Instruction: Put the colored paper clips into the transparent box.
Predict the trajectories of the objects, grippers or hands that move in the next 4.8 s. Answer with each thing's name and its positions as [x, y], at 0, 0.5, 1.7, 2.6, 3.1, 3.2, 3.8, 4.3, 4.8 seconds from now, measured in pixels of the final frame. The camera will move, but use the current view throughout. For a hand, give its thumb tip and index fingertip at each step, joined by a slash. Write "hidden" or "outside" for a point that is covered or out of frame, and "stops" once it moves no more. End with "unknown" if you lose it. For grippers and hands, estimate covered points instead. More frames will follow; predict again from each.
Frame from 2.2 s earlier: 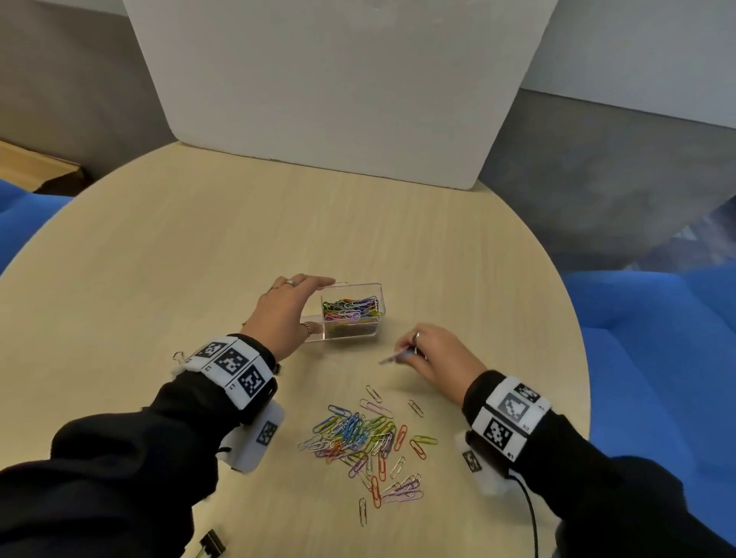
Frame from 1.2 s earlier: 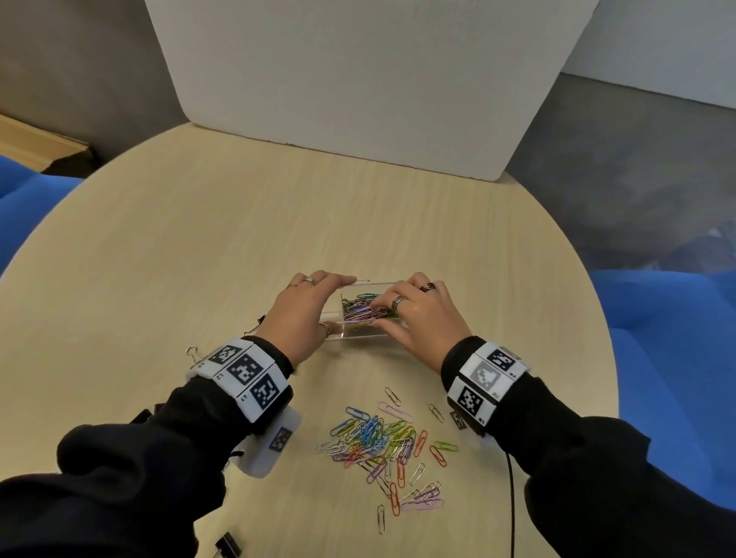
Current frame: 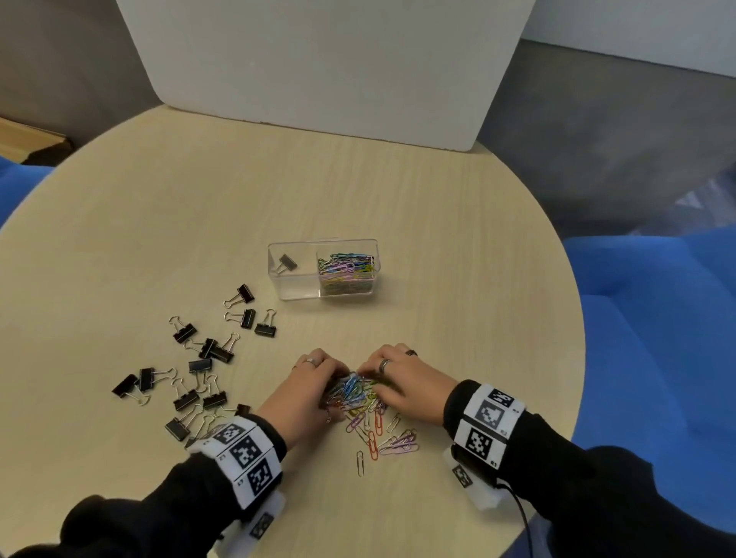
bunch of mostly blue paper clips: [353, 389] [353, 386] [343, 268] [345, 267] [345, 267] [345, 267] [345, 267] [345, 267] hidden
bunch of orange and blue paper clips: hidden hidden [335, 380] [335, 380] [332, 384] [334, 382] [341, 365] [351, 355] [344, 267]
left hand: [347, 412]/[352, 368] [318, 306]/[329, 283] [322, 287]/[323, 238] stops
right hand: [369, 382]/[353, 363] [343, 395]/[341, 371] [346, 264]/[340, 247] [328, 364]/[324, 331] [327, 402]/[314, 374] [328, 390]/[319, 375] [337, 361]/[330, 356] [344, 354]/[336, 353] [354, 267]/[345, 255]

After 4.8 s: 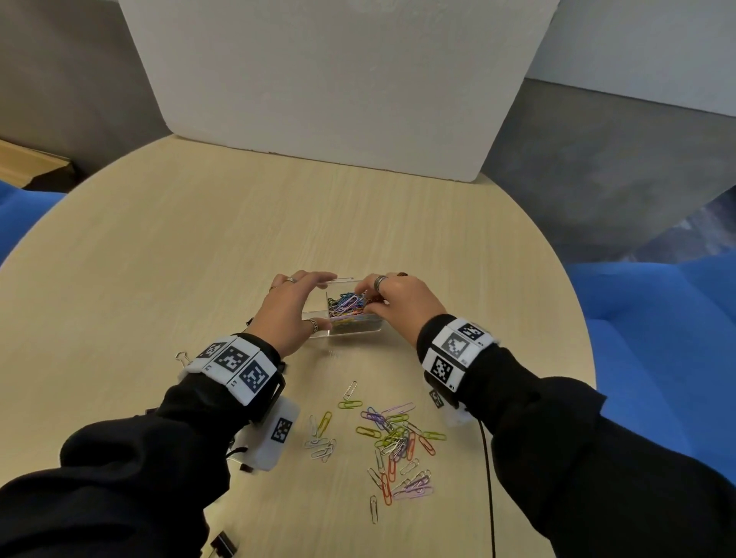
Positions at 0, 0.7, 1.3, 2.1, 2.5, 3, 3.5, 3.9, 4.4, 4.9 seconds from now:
bunch of purple and red paper clips: [394, 443] [394, 443] [394, 443] [401, 460] [390, 441] [396, 417] [353, 297] [348, 304] stops
left hand: [334, 322]/[334, 272] [332, 321]/[334, 272] [340, 322]/[339, 279] [371, 435]/[395, 418] [340, 365]/[362, 351] [339, 327]/[331, 267] [327, 323]/[331, 274] stops
right hand: [366, 302]/[356, 289] [388, 316]/[386, 313] [394, 372]/[383, 363] [407, 503]/[394, 421] [387, 447]/[380, 425] [389, 419]/[388, 406] [356, 288]/[354, 278] [360, 321]/[366, 312] [358, 316]/[351, 299] [346, 315]/[333, 296]

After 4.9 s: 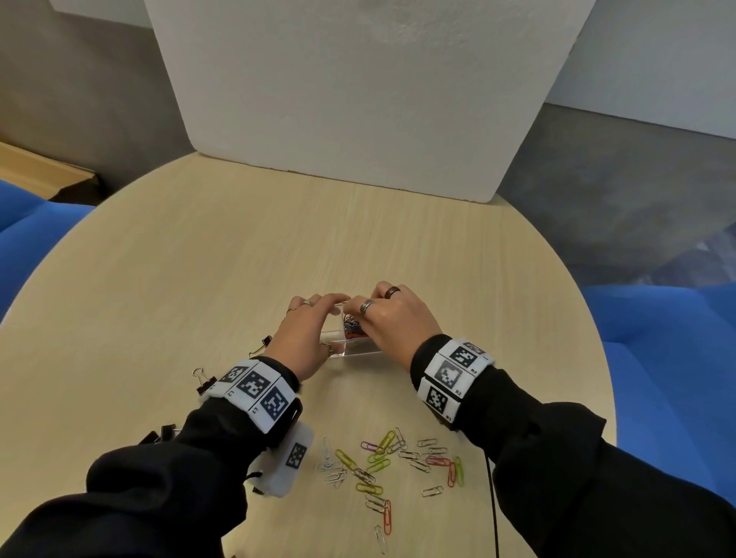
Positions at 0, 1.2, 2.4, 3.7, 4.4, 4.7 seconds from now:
small bunch of red and silver paper clips: [431, 458] [420, 459] [384, 323] hidden hidden hidden
bunch of mixed-color paper clips: hidden hidden [444, 476] [423, 452] [401, 459] [397, 443]
left hand: [341, 342]/[347, 293] [383, 429]/[401, 405] [344, 343]/[350, 292] stops
right hand: [361, 336]/[349, 317] [414, 456]/[411, 445] [388, 317]/[384, 314] [411, 447]/[410, 442] [383, 478]/[394, 476] [389, 436]/[387, 435]

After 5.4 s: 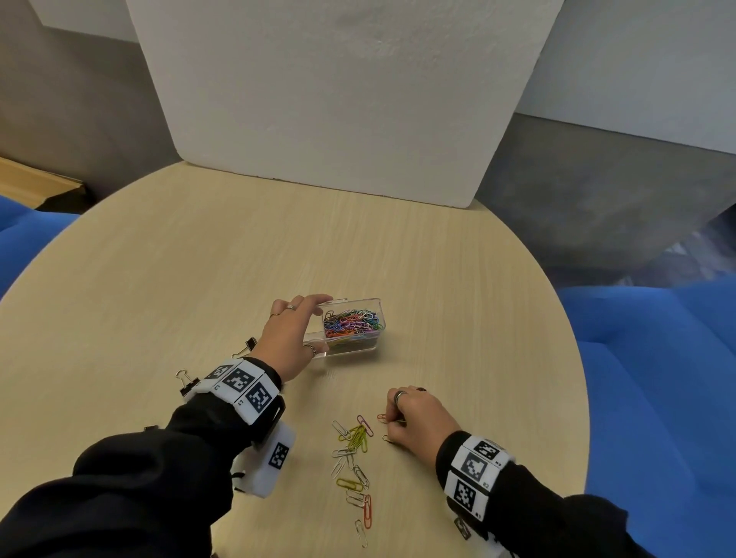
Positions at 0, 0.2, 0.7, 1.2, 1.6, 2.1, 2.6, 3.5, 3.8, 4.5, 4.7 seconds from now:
bunch of mixed-color paper clips: [388, 419] [387, 362] [338, 322] hidden hidden hidden hidden hidden hidden hidden hidden
pair of silver paper clips: hidden [397, 432] [397, 432] [397, 432] [387, 438] [387, 427] [342, 322] hidden hidden hidden hidden
bunch of yellow-green paper clips: [357, 436] [357, 436] [357, 436] [357, 436] [357, 436] [357, 436] [357, 436] [358, 428] [361, 422] [365, 401] [365, 337]
right hand: [388, 414]/[384, 414] [381, 368]/[379, 366] [343, 333]/[342, 327] [377, 449]/[389, 409] [390, 428]/[383, 421] [391, 419]/[384, 422] [348, 323]/[340, 314] [356, 430]/[350, 423] [363, 419]/[357, 416] [366, 392]/[360, 389] [368, 344]/[363, 337]

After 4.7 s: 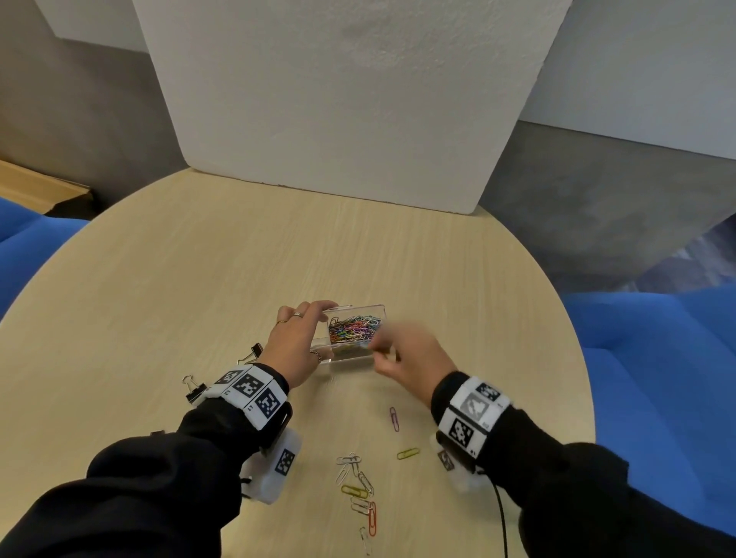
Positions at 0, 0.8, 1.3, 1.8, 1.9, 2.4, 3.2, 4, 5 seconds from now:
bunch of yellow-green paper clips: [370, 344] [365, 325] [365, 325] [365, 325] [365, 325] [365, 325] [365, 325] [365, 325] hidden
small bunch of pink, green and silver paper clips: [401, 437] [401, 437] [406, 439] [407, 458] [408, 465] [379, 481] [368, 486] [365, 483] [364, 324]
small bunch of silver and yellow paper clips: [355, 477] [355, 477] [358, 482] [368, 481] [368, 480] [358, 479] [344, 493] [342, 483] [342, 329]
left hand: [333, 348]/[335, 301] [340, 355]/[335, 294] [352, 503]/[367, 437] [364, 468]/[375, 457] [360, 463]/[372, 454] [348, 461]/[361, 449] [342, 482]/[348, 474] [335, 473]/[339, 468] [347, 339]/[351, 321]
right hand: [372, 350]/[368, 344] [376, 336]/[375, 334] [401, 429]/[405, 424] [404, 457]/[397, 442] [402, 458]/[402, 451] [370, 481]/[362, 460] [370, 469]/[369, 462] [366, 473]/[363, 463] [368, 316]/[366, 315]

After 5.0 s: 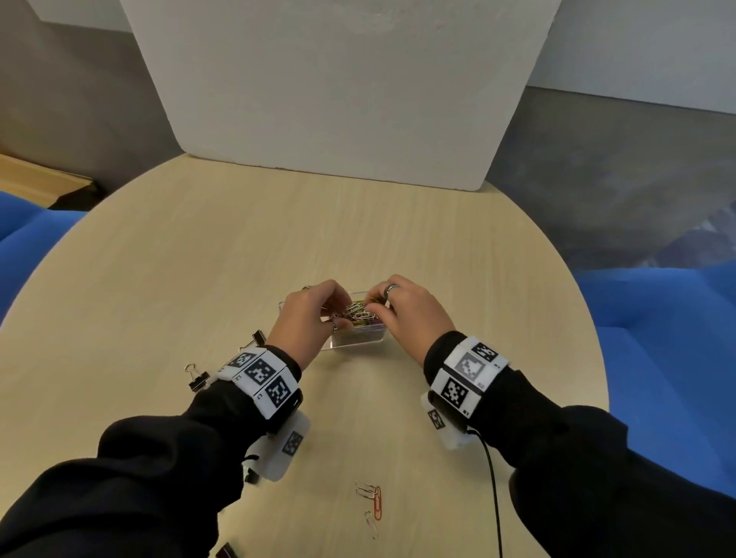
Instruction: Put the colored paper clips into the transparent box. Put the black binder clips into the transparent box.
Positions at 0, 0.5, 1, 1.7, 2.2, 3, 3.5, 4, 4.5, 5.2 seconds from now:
small bunch of pink, green and silver paper clips: [363, 308] [347, 307] hidden hidden hidden hidden hidden hidden hidden hidden
small bunch of orange and silver paper clips: [373, 503] [373, 503] [373, 503] [373, 503] [367, 499] [369, 520] [370, 477] [337, 314] [341, 314] [361, 303]
left hand: [347, 324]/[351, 306] [339, 324]/[345, 295] [328, 332]/[322, 287] [325, 336]/[321, 287] [326, 338]/[320, 288] [324, 337]/[320, 289] [324, 337]/[320, 288] [323, 337]/[321, 288] [324, 336]/[322, 287] [303, 323]/[290, 272]
right hand: [368, 300]/[366, 299] [353, 298]/[348, 290] [343, 337]/[350, 327] [362, 462]/[360, 446] [358, 501]/[358, 485] [371, 522]/[354, 501] [366, 466]/[369, 457] [337, 313]/[338, 305] [344, 310]/[338, 301] [365, 314]/[366, 272]

